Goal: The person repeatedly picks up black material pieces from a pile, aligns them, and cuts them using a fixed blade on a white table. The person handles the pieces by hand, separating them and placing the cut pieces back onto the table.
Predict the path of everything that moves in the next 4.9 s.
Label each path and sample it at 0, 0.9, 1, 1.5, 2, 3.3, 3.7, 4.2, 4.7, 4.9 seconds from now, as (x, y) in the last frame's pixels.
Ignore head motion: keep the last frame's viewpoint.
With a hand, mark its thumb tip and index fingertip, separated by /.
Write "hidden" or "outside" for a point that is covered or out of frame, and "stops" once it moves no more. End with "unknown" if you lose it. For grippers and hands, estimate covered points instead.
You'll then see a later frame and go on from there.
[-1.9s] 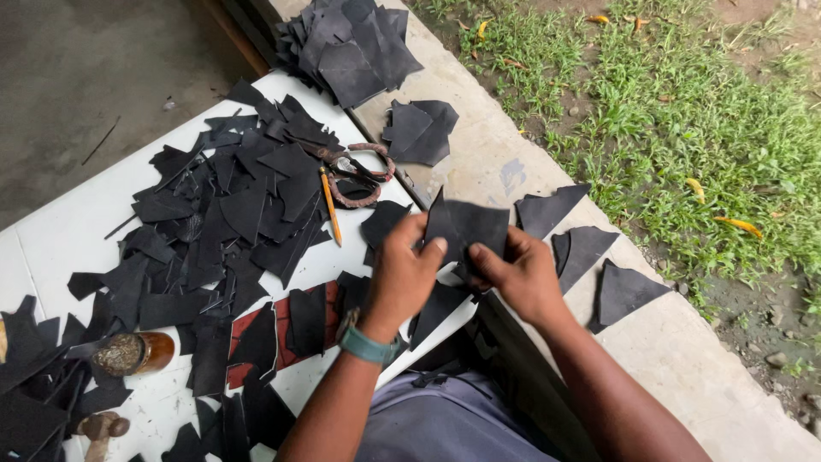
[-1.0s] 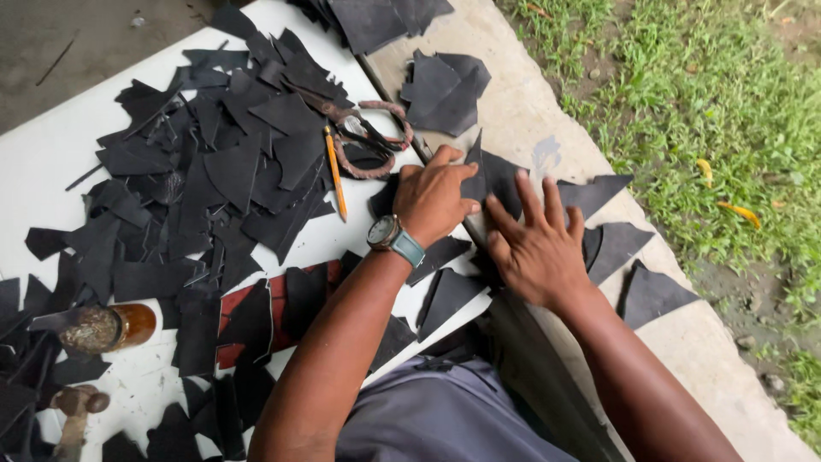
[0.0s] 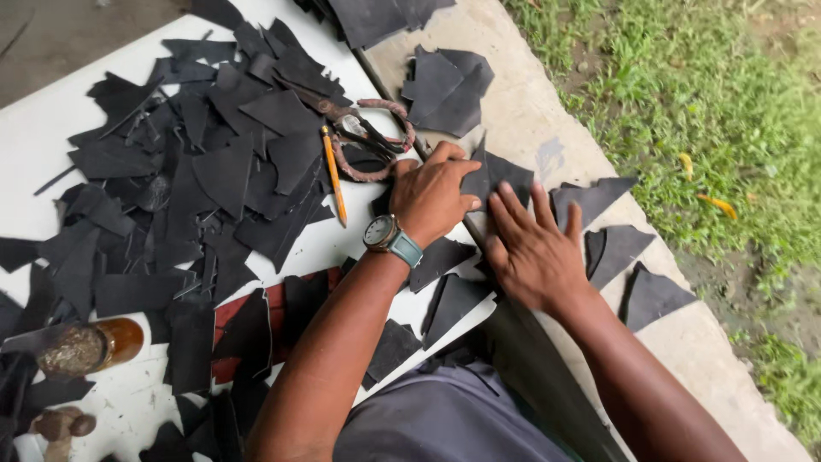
joined black leather panel: (495, 178) (484, 180) (481, 177) (491, 182) (497, 174) (515, 40) stops
long triangular black leather piece: (590, 200) (590, 200) (590, 200) (590, 200) (590, 200) (597, 178) (581, 101) (527, 198) (487, 232) (376, 196)
small triangular black leather piece: hidden hidden hidden hidden hidden hidden hidden (503, 196) (458, 242) (537, 251)
left hand: (476, 202)/(475, 165) (474, 201)/(468, 169) (477, 203)/(469, 168) (473, 195)/(465, 166) (470, 188)/(457, 164) (550, 190)/(549, 168) (528, 125)/(526, 102) (458, 204)/(465, 168) (441, 242)/(428, 207) (360, 176)/(345, 161)
right hand: (490, 231)/(493, 184) (481, 220)/(483, 176) (486, 232)/(485, 187) (515, 251)/(511, 207) (488, 224)/(494, 178) (569, 244)/(577, 210) (577, 242)/(579, 212) (502, 214)/(480, 164) (457, 233)/(458, 223) (557, 244)/(565, 230)

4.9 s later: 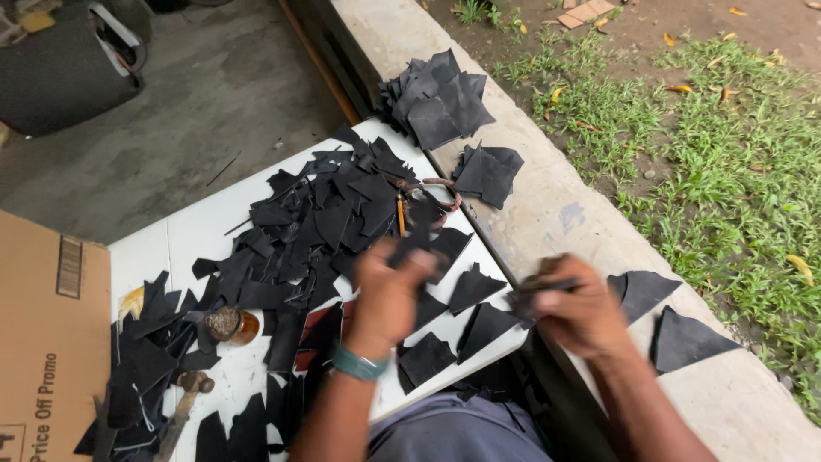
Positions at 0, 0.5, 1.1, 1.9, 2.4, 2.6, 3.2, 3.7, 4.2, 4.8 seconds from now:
long triangular black leather piece: (414, 250) (475, 226) (489, 218) (488, 217) (487, 218) (487, 222) (465, 266) (454, 257) (451, 258) (452, 270)
small triangular black leather piece: (534, 298) (493, 270) (487, 264) (484, 264) (483, 263) (479, 268) (489, 290) (486, 282) stops
left hand: (422, 250)/(417, 243) (464, 251)/(463, 231) (469, 241)/(470, 214) (469, 238)/(473, 215) (467, 242)/(472, 212) (469, 245)/(466, 213) (465, 261)/(466, 246) (461, 261)/(453, 237) (460, 264)/(460, 251) (459, 256)/(452, 275)
right hand: (546, 292)/(556, 284) (494, 269)/(494, 256) (485, 261)/(488, 250) (482, 260)/(484, 250) (480, 258)/(486, 253) (478, 260)/(484, 254) (485, 266)/(485, 255) (484, 267)/(487, 255) (478, 266)/(477, 252) (477, 261)/(475, 257)

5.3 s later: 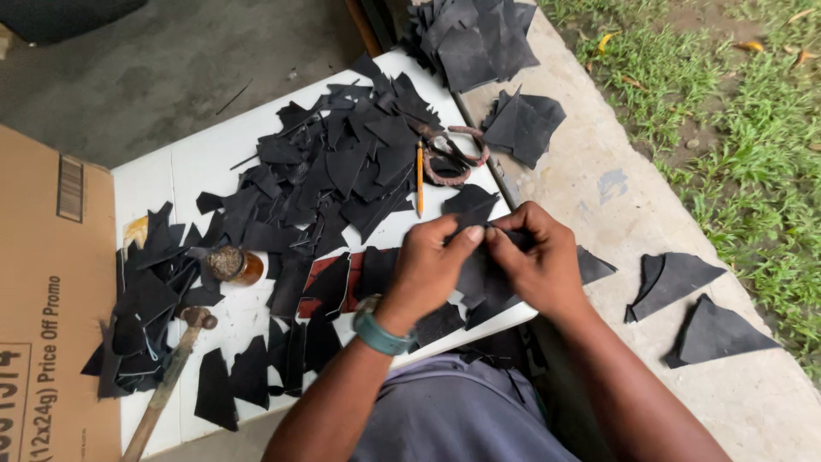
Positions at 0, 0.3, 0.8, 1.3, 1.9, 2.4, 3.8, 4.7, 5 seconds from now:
long triangular black leather piece: (471, 262) (454, 219) (450, 216) (450, 218) (457, 215) (459, 203) (458, 207) (454, 211) (462, 214)
small triangular black leather piece: (503, 263) (499, 236) (498, 234) (496, 241) (502, 239) (506, 220) (508, 235) stops
left hand: (479, 222)/(478, 232) (458, 243)/(460, 217) (456, 249)/(451, 218) (449, 262)/(455, 235) (458, 260)/(451, 229) (463, 259)/(460, 237) (460, 252)/(459, 244) (459, 246)/(453, 213) (465, 242)/(459, 219)
right hand: (490, 227)/(500, 225) (488, 242)/(489, 232) (485, 252)/(480, 244) (483, 262)/(480, 248) (476, 266)/(477, 249) (485, 264)/(478, 255) (491, 265)/(486, 248) (480, 255)/(475, 246) (484, 259)/(479, 258)

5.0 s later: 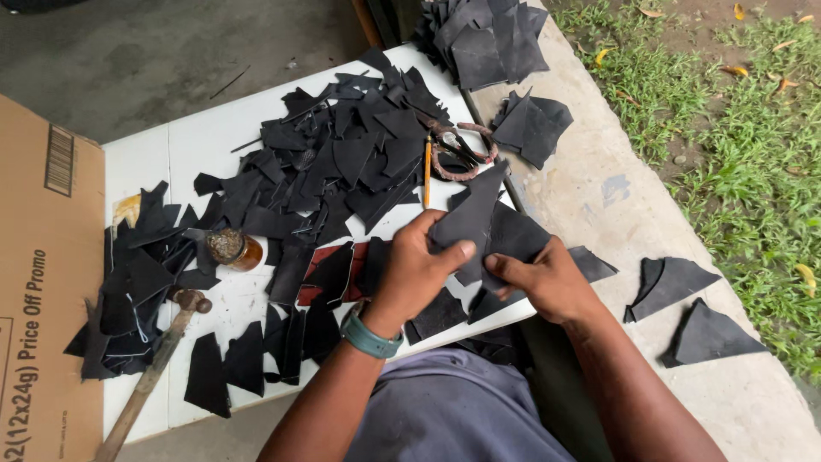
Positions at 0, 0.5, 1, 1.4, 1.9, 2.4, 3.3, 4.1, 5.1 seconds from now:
long triangular black leather piece: (470, 217) (493, 217) (544, 197) (540, 194) (542, 195) (524, 199) (471, 211) (474, 210) (508, 201)
small triangular black leather piece: (514, 239) (537, 235) (574, 214) (565, 208) (562, 214) (559, 221) (511, 237) (513, 217) (547, 218)
left hand: (473, 244)/(467, 222) (488, 244)/(483, 196) (540, 223)/(543, 195) (538, 223)/(542, 199) (539, 226)/(542, 201) (512, 213)/(511, 174) (471, 238)/(469, 226) (485, 243)/(475, 219) (500, 216)/(489, 189)
right hand: (489, 262)/(484, 261) (517, 241)/(516, 240) (552, 256)/(556, 219) (547, 244)/(558, 206) (547, 233)/(556, 198) (585, 248)/(624, 185) (497, 271)/(520, 187) (493, 209)/(508, 179) (530, 217)/(535, 199)

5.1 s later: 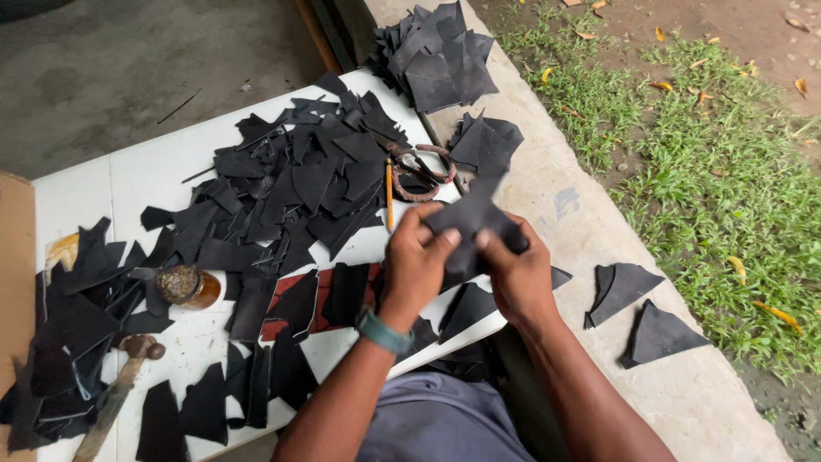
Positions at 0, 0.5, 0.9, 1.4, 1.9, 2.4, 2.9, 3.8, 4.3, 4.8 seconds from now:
long triangular black leather piece: (463, 221) (490, 159) (477, 153) stops
small triangular black leather piece: (500, 235) (502, 184) (497, 175) stops
four-sided black leather piece: (558, 277) (558, 277) (545, 273) (504, 278) (450, 292) (427, 314) (368, 298) (315, 289) (316, 292) (319, 295)
pointed black leather piece: hidden hidden hidden hidden (470, 298) (466, 296) (454, 276) (388, 269) stops
left hand: (456, 235)/(444, 209) (479, 183)/(468, 136) (538, 285)/(518, 256) (498, 277)/(492, 252) (450, 273)/(437, 260) (430, 281)/(432, 266) (385, 255)/(401, 249) (369, 230)/(371, 223) (367, 231)/(379, 207) (370, 227)/(379, 202)
right hand: (484, 234)/(488, 216) (481, 335)/(474, 312) (496, 377)/(479, 353) (582, 288)/(593, 230) (467, 292)/(469, 256) (482, 299)/(492, 287) (446, 284)/(446, 268) (386, 274)/(378, 261) stops

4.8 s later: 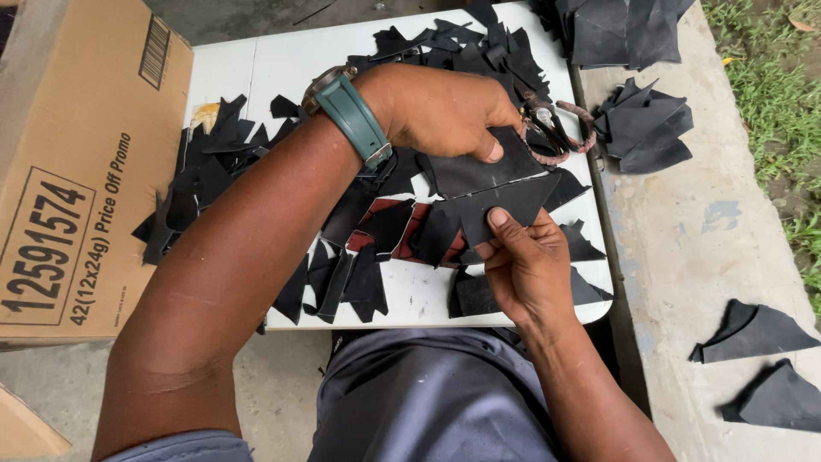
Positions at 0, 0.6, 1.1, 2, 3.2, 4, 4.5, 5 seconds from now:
four-sided black leather piece: (480, 167) (479, 168) (496, 204) (494, 210) (477, 252) (484, 245) (489, 213) (485, 215)
pointed black leather piece: (503, 205) (503, 204) (538, 211) (543, 214) (528, 250) (526, 243) (523, 233) (533, 220)
left hand: (500, 161)/(516, 139) (489, 160)/(503, 143) (512, 196)/(520, 183) (511, 209)/(510, 177) (504, 207)/(515, 204) (508, 202)/(514, 190) (509, 193)/(510, 184) (503, 214)/(505, 181)
right hand: (500, 211)/(497, 197) (497, 210)/(497, 196) (528, 217)/(537, 187) (529, 219)/(531, 207) (525, 222)/(534, 213) (535, 211)/(535, 205) (523, 207)/(528, 209) (523, 219)/(527, 219)

